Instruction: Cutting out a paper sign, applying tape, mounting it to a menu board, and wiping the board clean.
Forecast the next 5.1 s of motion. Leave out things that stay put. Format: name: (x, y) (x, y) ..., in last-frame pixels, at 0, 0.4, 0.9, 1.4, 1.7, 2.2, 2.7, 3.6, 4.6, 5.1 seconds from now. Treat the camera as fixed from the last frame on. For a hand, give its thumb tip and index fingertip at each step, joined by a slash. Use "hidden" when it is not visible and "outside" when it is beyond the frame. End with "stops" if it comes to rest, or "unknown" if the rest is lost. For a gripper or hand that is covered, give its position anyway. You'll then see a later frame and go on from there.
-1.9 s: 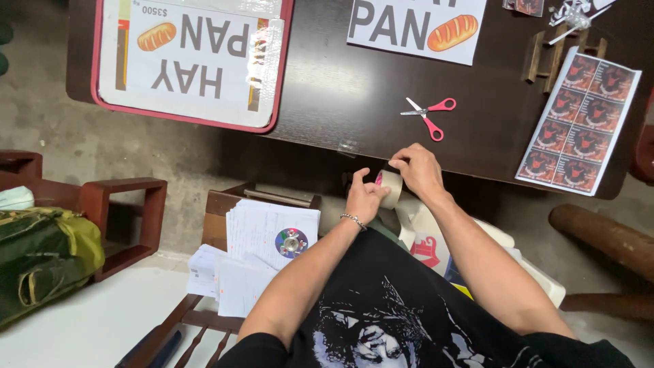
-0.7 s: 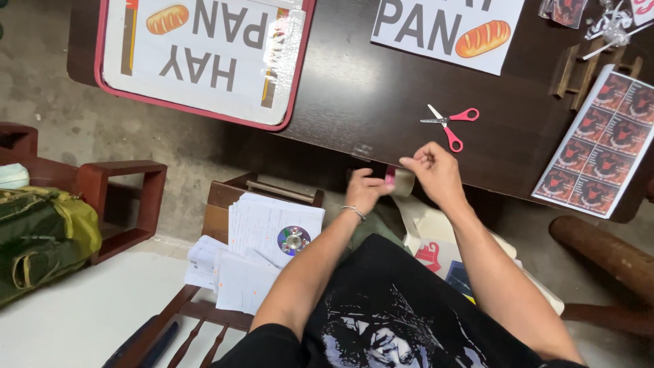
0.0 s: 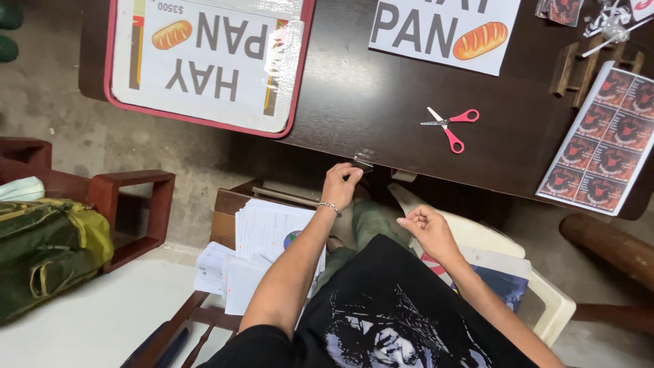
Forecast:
strip of clear tape: (363, 160) (371, 174) (370, 215) (358, 258) (345, 287) (388, 358) (444, 249) (639, 190) hidden hidden
left hand: (361, 171)/(360, 171) (365, 177)/(369, 177) (368, 228)/(372, 227) (351, 256)/(356, 251) (359, 279)/(353, 242) (355, 283)/(354, 267) (309, 285)/(313, 279) (468, 273)/(471, 255) unknown
right hand: (401, 221)/(407, 220) (393, 190)/(402, 176) (372, 204)/(366, 177) (357, 238)/(353, 214) (353, 283)/(340, 284) (492, 310)/outside outside outside outside outside

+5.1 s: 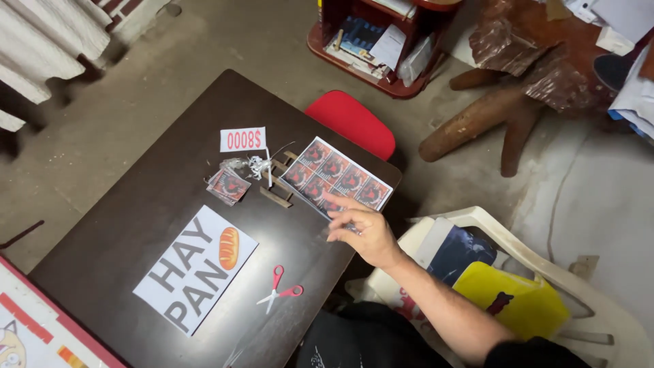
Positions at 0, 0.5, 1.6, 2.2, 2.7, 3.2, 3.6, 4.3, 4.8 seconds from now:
strip of clear tape: hidden (228, 314) (173, 244) stops
right hand: (324, 235)/(326, 225) (268, 253)/(273, 255) (214, 202)/(209, 191) (216, 203)/(210, 182) (215, 204)/(210, 183) (215, 203)/(210, 184) (213, 204)/(207, 182) (216, 204)/(209, 182) (214, 205)/(207, 187)

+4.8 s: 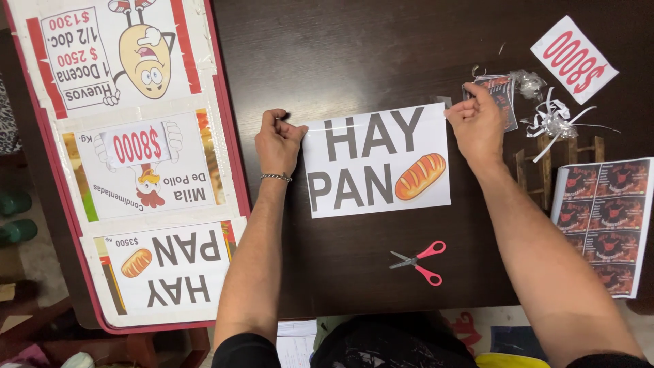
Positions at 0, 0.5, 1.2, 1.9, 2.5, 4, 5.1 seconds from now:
strip of clear tape: (375, 114) (380, 119) (430, 242) (370, 328) outside outside outside
loose HAY PAN paper sign: (376, 160) (381, 164) (394, 247) (351, 351) outside outside outside
left hand: (305, 130)/(286, 115) (306, 140)/(281, 126) (337, 244)/(323, 197) outside outside outside/(436, 360) outside
right hand: (448, 113)/(465, 86) (458, 116)/(479, 89) (459, 200)/(573, 76) (420, 258)/(412, 192) outside outside unknown

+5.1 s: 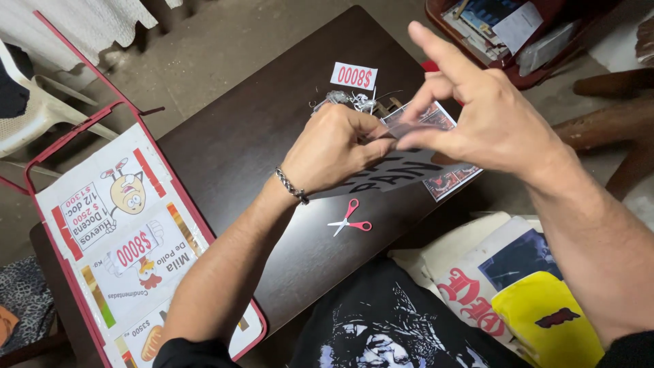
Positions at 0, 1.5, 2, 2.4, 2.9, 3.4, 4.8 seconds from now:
strip of clear tape: (393, 131) (388, 121) (367, 144) (287, 214) (121, 324) hidden outside
loose HAY PAN paper sign: (383, 171) (432, 158) (401, 165) (318, 213) (158, 333) (40, 296) (178, 350)
left hand: (391, 141)/(373, 159) (318, 215)/(315, 217) (306, 282)/(303, 286) (274, 355)/(256, 346) (142, 329)/(140, 328) (14, 355)/(17, 359) outside
right hand: (399, 149)/(413, 23) (464, 58)/(486, 57) (422, 51)/(407, 48) (288, 147)/(291, 149) (131, 296)/(38, 267) unknown

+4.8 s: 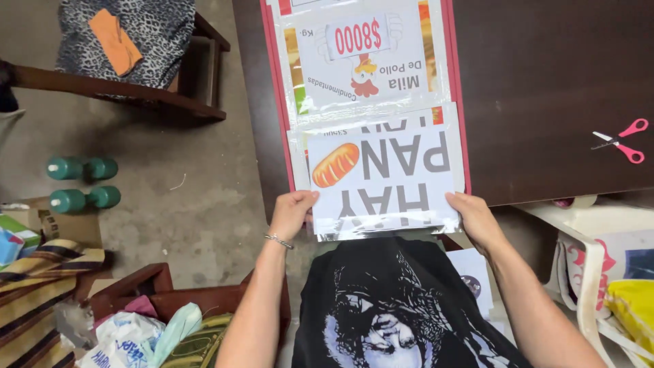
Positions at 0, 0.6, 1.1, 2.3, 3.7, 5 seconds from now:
strip of clear tape: (385, 227) (385, 213) (385, 206) (385, 202) (389, 197) hidden
loose HAY PAN paper sign: (381, 179) (380, 166) (380, 164) (378, 162) (377, 159) (373, 155)
left hand: (316, 194)/(317, 197) (320, 180)/(323, 184) (321, 177)/(323, 185) (361, 156)/(344, 126) (371, 144)/(360, 125) (399, 147)/(398, 123)
right hand: (440, 195)/(435, 194) (440, 175)/(439, 174) (439, 174)/(437, 173) (440, 174)/(440, 175) (437, 169)/(434, 171) (434, 167)/(433, 171)

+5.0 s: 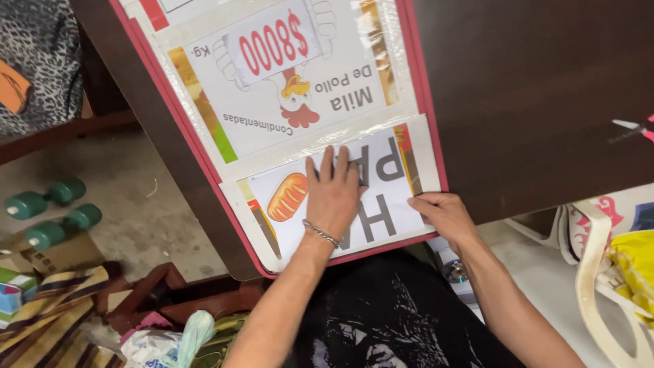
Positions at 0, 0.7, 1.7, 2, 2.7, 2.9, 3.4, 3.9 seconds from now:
loose HAY PAN paper sign: (334, 199) (336, 200) (336, 200) (338, 201) (342, 201) (341, 200) (340, 199) (347, 197)
left hand: (363, 188)/(357, 161) (353, 183)/(362, 152) (352, 179)/(362, 149) (353, 178)/(361, 149) (361, 179)/(364, 150) (354, 178)/(361, 150) stops
right hand: (410, 201)/(410, 202) (416, 205)/(413, 206) (417, 206)/(414, 206) (416, 205)/(414, 205) (408, 204)/(409, 205) (413, 204)/(414, 208) (396, 163)/(398, 182) (410, 146)/(417, 165)

